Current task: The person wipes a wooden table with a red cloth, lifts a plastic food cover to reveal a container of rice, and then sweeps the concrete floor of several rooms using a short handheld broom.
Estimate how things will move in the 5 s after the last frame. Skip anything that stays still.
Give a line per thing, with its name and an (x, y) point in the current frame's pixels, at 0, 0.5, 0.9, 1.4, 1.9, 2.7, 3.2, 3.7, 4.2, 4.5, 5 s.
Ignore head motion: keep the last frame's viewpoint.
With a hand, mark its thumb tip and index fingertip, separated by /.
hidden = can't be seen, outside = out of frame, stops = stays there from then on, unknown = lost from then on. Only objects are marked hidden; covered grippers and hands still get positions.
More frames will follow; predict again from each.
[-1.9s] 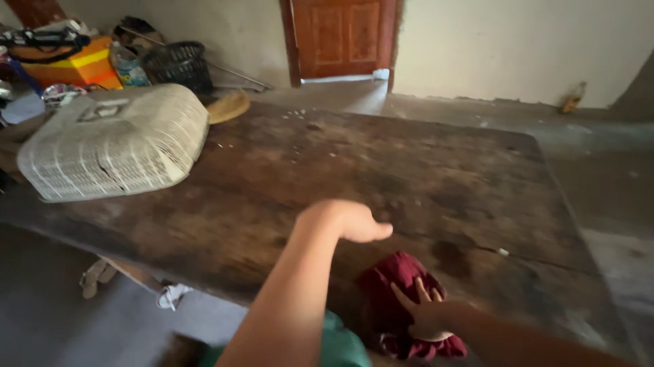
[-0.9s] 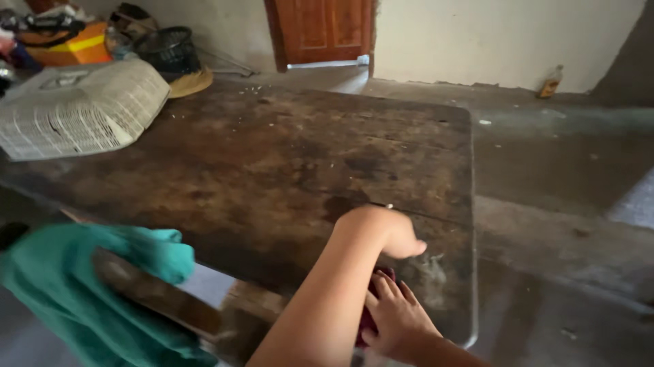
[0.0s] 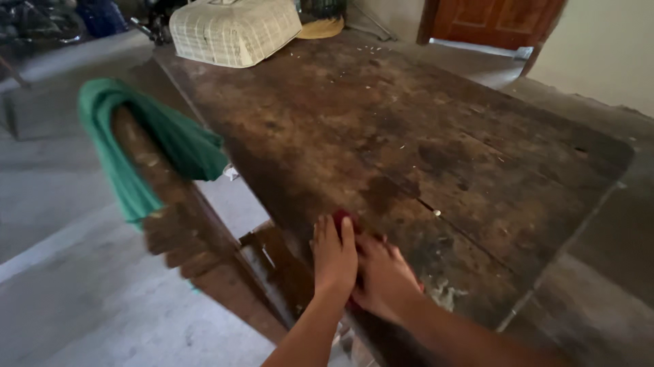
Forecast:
red cloth: (353, 250) (596, 271) (348, 200) (429, 172) (633, 214) (407, 311) (408, 180) (506, 135) (634, 169) (502, 187) (463, 244)
left hand: (349, 219)/(330, 215) (388, 215)/(370, 207) (348, 207)/(330, 200) (441, 185)/(424, 175) (627, 222)/(598, 198) (369, 183)/(350, 184) (414, 197)/(380, 191) (455, 169)/(420, 165) (538, 231)/(507, 208) (489, 285)/(454, 270) (471, 255)/(438, 254)
right hand: (347, 286)/(346, 247) (516, 245)/(529, 250) (351, 239)/(342, 204) (442, 210)/(441, 177) (604, 232)/(611, 208) (424, 318)/(403, 304) (415, 209)/(401, 185) (493, 143)/(485, 128) (612, 171)/(630, 165) (502, 207)/(488, 195) (509, 272)/(479, 255)

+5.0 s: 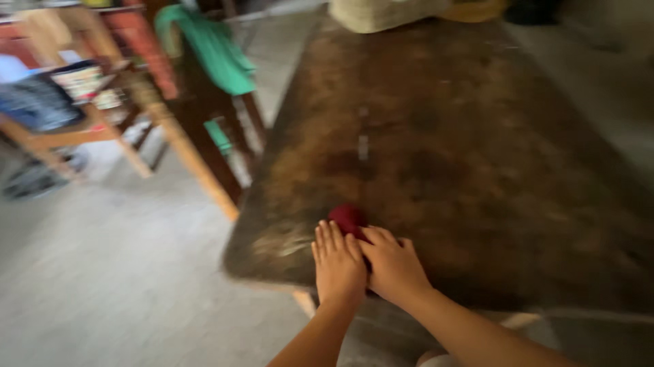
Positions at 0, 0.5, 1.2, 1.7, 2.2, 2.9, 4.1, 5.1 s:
red cloth: (349, 226) (580, 217) (460, 129) (462, 94) (575, 145) (331, 205) (323, 129) (332, 81)
left hand: (353, 241)/(333, 225) (589, 232)/(548, 210) (461, 133)/(432, 125) (466, 117)/(458, 104) (584, 161)/(551, 149) (328, 231)/(316, 213) (217, 165)/(219, 172) (319, 75)/(334, 72)
right hand: (361, 269)/(352, 242) (573, 258)/(571, 234) (467, 161)/(460, 145) (469, 112)/(468, 104) (569, 166)/(570, 153) (328, 233)/(325, 209) (306, 149)/(326, 129) (323, 84)/(340, 75)

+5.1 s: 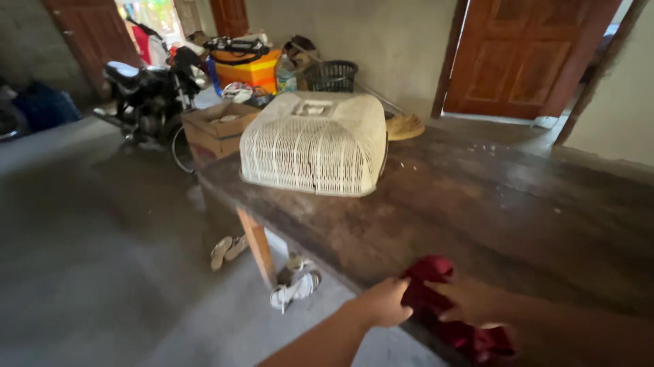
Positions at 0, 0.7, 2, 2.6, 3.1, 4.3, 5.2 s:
red cloth: (450, 306) (361, 210) stops
white plastic food cover: (315, 141) (291, 123) (290, 127) (282, 103) (326, 102) (426, 155) (514, 204)
left hand: (406, 311)/(405, 284) (311, 202)/(310, 200) (252, 187)/(248, 192) (270, 144)/(278, 145) (292, 133)/(303, 133) (409, 173)/(422, 179) (433, 210)/(440, 209)
right hand: (445, 324)/(430, 286) (346, 200)/(352, 206) (289, 196)/(286, 198) (325, 162)/(326, 164) (353, 143)/(358, 144) (462, 208)/(469, 200) (398, 253)/(402, 252)

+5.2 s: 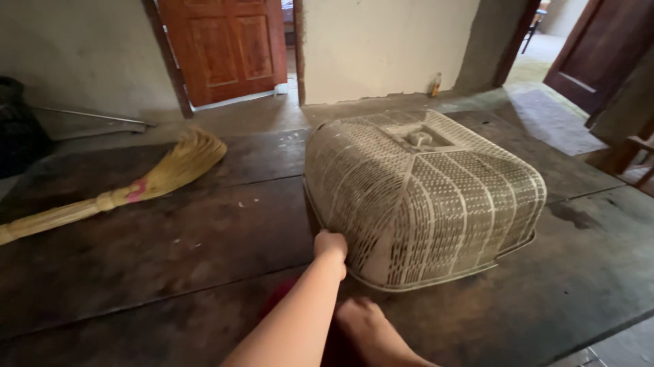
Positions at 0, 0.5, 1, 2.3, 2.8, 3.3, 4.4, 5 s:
red cloth: (286, 306) outside outside hidden hidden hidden hidden hidden
white plastic food cover: (421, 199) (360, 179) stops
short straw broom: (112, 199) (112, 199) (112, 199) (112, 199) (113, 225) (102, 128) (220, 65) (359, 48)
left hand: (333, 239)/(329, 230) (279, 280)/(290, 263) outside/(76, 356) outside outside outside (138, 6)/(137, 16) (333, 11)/(331, 18)
right hand: (349, 317)/(340, 307) outside/(262, 340) outside outside (12, 222)/(15, 243) outside (174, 23)/(167, 30) outside

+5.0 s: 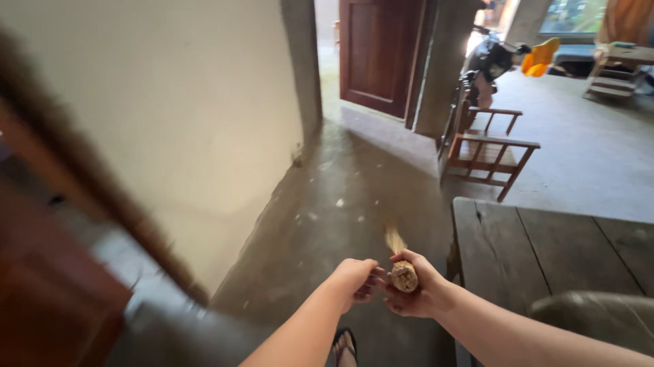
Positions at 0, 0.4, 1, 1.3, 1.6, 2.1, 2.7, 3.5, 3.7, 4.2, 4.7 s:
short straw broom: (401, 263) (400, 172) (391, 107) (376, 88) (366, 72) (347, 47) (328, 44) (321, 43) (320, 40) (316, 33) (301, 21)
dark red wooden door: (378, 53) (378, 53) (378, 53) (378, 53) (378, 53) (390, 24) (372, 23) hidden hidden hidden hidden
left hand: (376, 265)/(383, 277) (374, 177)/(376, 181) (372, 99)/(375, 100) (366, 78)/(367, 79) (358, 60)/(360, 65) (344, 38)/(351, 40) (326, 26)/(330, 28) (316, 29)/(319, 30) (314, 26)/(317, 27) (311, 18)/(313, 20) (298, 9)/(300, 11)
right hand: (394, 257)/(387, 269) (396, 145)/(392, 153) (387, 80)/(389, 83) (374, 61)/(378, 62) (368, 40)/(367, 42) (346, 13)/(348, 19) (329, 18)/(330, 22) (326, 21)/(327, 25) (324, 21)/(324, 26) (314, 13)/(315, 17) (296, 5)/(297, 7)

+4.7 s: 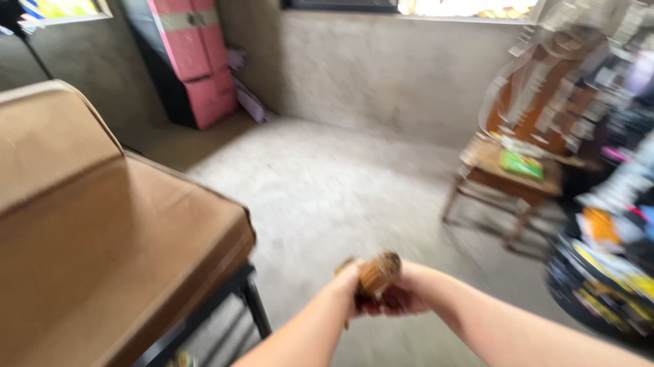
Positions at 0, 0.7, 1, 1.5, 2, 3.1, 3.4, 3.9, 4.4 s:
short straw broom: (370, 277) (262, 120) (221, 101) (179, 93) (136, 108) (129, 109) (92, 121) (184, 110) (139, 107)
left hand: (365, 256)/(374, 273) (260, 126)/(267, 131) (221, 106)/(226, 110) (180, 99)/(186, 102) (141, 113)/(138, 128) (111, 125)/(117, 131) (105, 127)/(113, 135) (122, 114)/(127, 122) (138, 97)/(142, 107)
right hand: (360, 273)/(361, 290) (255, 97)/(258, 113) (213, 87)/(217, 96) (172, 75)/(177, 82) (138, 89)/(146, 92) (135, 109)/(138, 112) (108, 119)/(111, 120) (182, 110)/(183, 114) (147, 105)/(149, 110)

